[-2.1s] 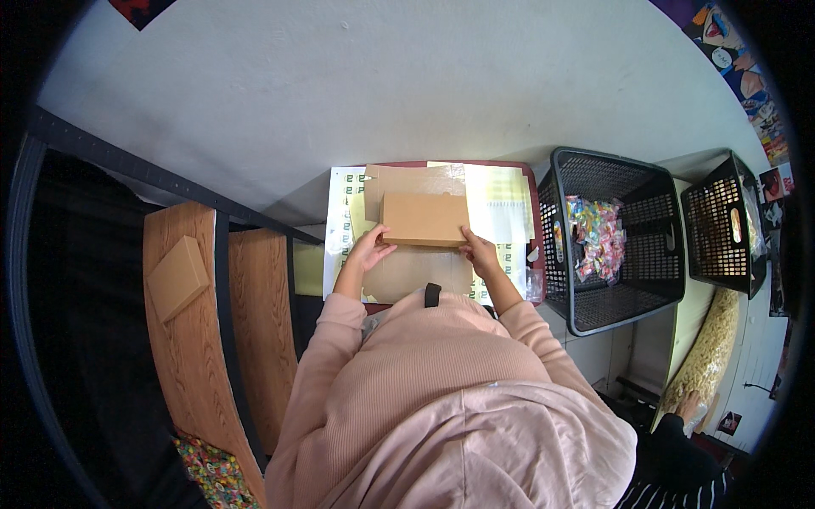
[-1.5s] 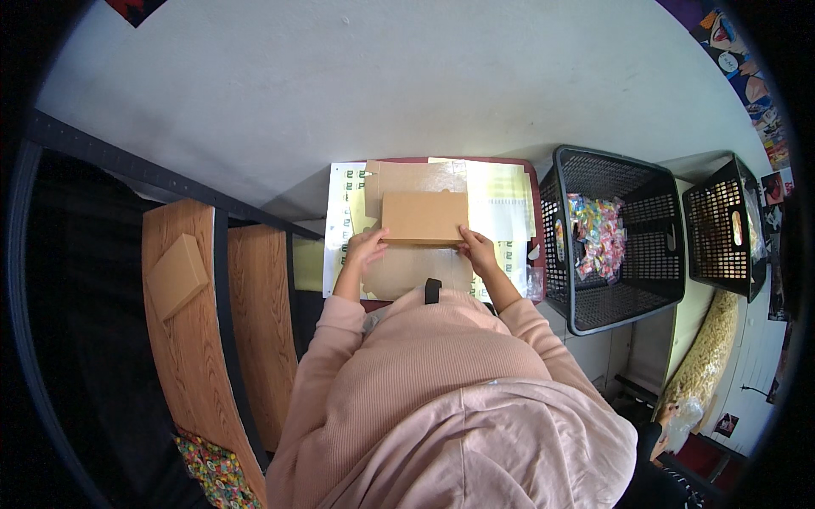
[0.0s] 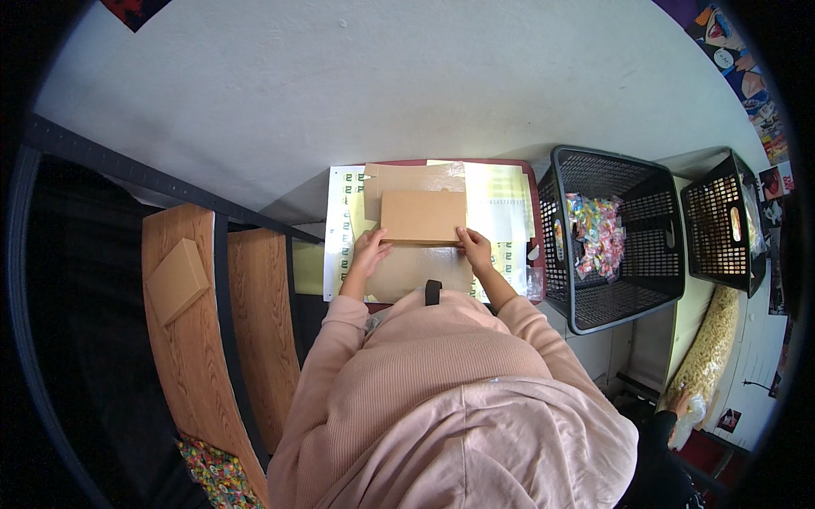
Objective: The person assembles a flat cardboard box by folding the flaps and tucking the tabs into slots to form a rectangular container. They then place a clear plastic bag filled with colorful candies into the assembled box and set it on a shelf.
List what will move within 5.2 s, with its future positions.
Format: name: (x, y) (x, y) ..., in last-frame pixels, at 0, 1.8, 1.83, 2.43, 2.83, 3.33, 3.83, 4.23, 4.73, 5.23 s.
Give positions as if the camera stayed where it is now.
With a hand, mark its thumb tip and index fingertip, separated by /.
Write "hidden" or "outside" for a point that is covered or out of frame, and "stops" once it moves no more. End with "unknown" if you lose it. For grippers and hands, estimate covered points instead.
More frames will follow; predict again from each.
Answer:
brown cardboard box containing candy bags: (424, 216) (336, 380) (335, 387) (306, 396) (160, 309) (165, 277) (164, 284) stops
flat die-cut cardboard box blank: (415, 183) (415, 183) (415, 183) (415, 183) (415, 183) (415, 183) (415, 183) (414, 230) (410, 238) (417, 237)
left hand: (382, 229)/(382, 231) (368, 375)/(353, 365) (365, 379)/(350, 369) (334, 393)/(324, 377) (316, 422)/(311, 409) (315, 449)/(312, 441) (314, 373)/(316, 363) (374, 279)/(360, 268) (378, 272)/(357, 259) (384, 274)/(370, 249)
right hand: (460, 228)/(459, 230) (389, 356)/(367, 336) (386, 360)/(364, 341) (355, 367)/(344, 355) (196, 271)/(202, 259) (195, 241)/(207, 234) (332, 290)/(333, 269) (471, 270)/(482, 257) (455, 269)/(466, 264) (450, 265)/(464, 242)

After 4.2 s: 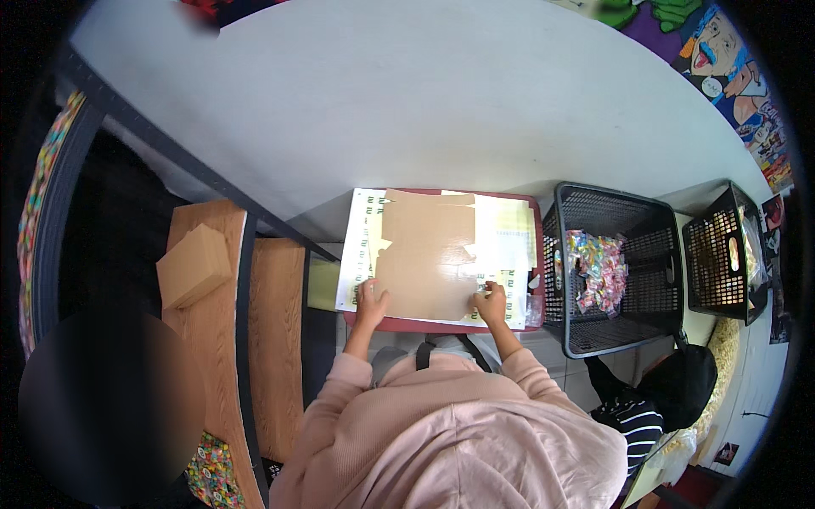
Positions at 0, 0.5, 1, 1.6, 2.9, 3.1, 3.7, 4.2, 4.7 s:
left hand: (385, 293)/(373, 282) (389, 289)/(371, 274) (395, 291)/(384, 267) (411, 294)/(385, 265) (389, 298)/(383, 282) (390, 297)/(384, 277) (390, 274)/(386, 268) (391, 273)/(390, 269) (394, 291)/(387, 274)
right hand: (475, 295)/(487, 283) (461, 292)/(472, 289) (456, 288)/(471, 267) (424, 301)/(449, 273) (442, 308)/(455, 277) (439, 309)/(451, 278) (412, 273)/(397, 258) (412, 272)/(399, 261) (421, 295)/(418, 276)

